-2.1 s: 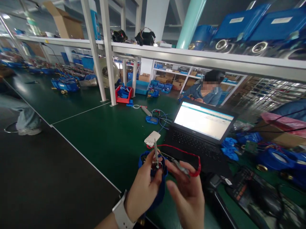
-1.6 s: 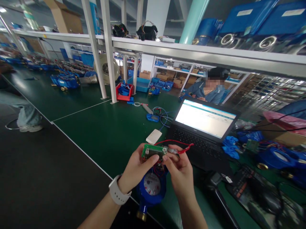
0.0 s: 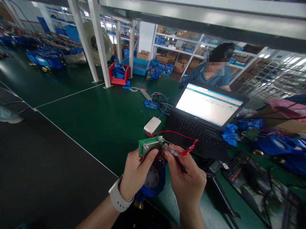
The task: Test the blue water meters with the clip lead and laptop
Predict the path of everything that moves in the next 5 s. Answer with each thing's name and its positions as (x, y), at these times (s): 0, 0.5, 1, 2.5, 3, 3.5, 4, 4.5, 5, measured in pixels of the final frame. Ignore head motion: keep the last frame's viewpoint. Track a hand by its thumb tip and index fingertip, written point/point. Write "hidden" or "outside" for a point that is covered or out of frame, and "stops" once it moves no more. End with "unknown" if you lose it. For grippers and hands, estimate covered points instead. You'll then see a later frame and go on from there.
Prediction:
blue water meter with wired circuit board: (152, 174) (152, 175) (153, 176) hidden hidden (156, 166) (154, 173) stops
red test lead with grey clip: (187, 151) (186, 148) (187, 147) (176, 145) (175, 145) (183, 148) stops
right hand: (167, 153)/(166, 148) (168, 152)/(166, 147) (168, 152)/(165, 147) (158, 152)/(159, 145) (156, 150)/(158, 146) (167, 152)/(164, 149) stops

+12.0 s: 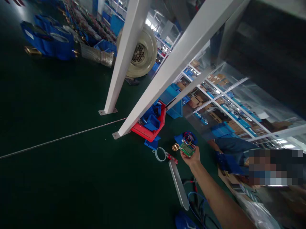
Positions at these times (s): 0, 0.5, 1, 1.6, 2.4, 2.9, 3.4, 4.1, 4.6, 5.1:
blue water meter with wired circuit board: (185, 143) outside hidden hidden hidden hidden hidden hidden hidden hidden

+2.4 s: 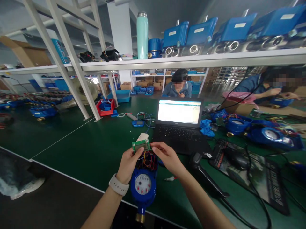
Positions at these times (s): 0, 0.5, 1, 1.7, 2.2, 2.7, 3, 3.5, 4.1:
red test lead with grey clip: (171, 177) (178, 163) (182, 156) (174, 153) (169, 153) (168, 152) (168, 151) stops
left hand: (145, 146)/(147, 144) (148, 151)/(145, 145) (149, 153)/(147, 151) (150, 154)/(148, 151) (150, 155)/(149, 151) (151, 156)/(150, 151) (152, 157)/(151, 152) stops
right hand: (154, 148)/(152, 147) (172, 175)/(167, 173) (173, 162)/(182, 158) (164, 156)/(166, 153) (159, 157)/(160, 152) (158, 157)/(157, 153) stops

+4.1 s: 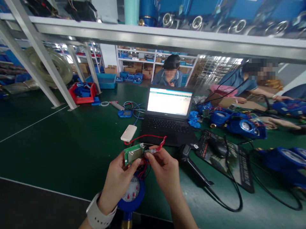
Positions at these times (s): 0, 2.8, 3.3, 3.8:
blue water meter with wired circuit board: (132, 186) (120, 165) (124, 175) (128, 188)
left hand: (141, 157)/(140, 153) (141, 164)/(144, 153) unknown

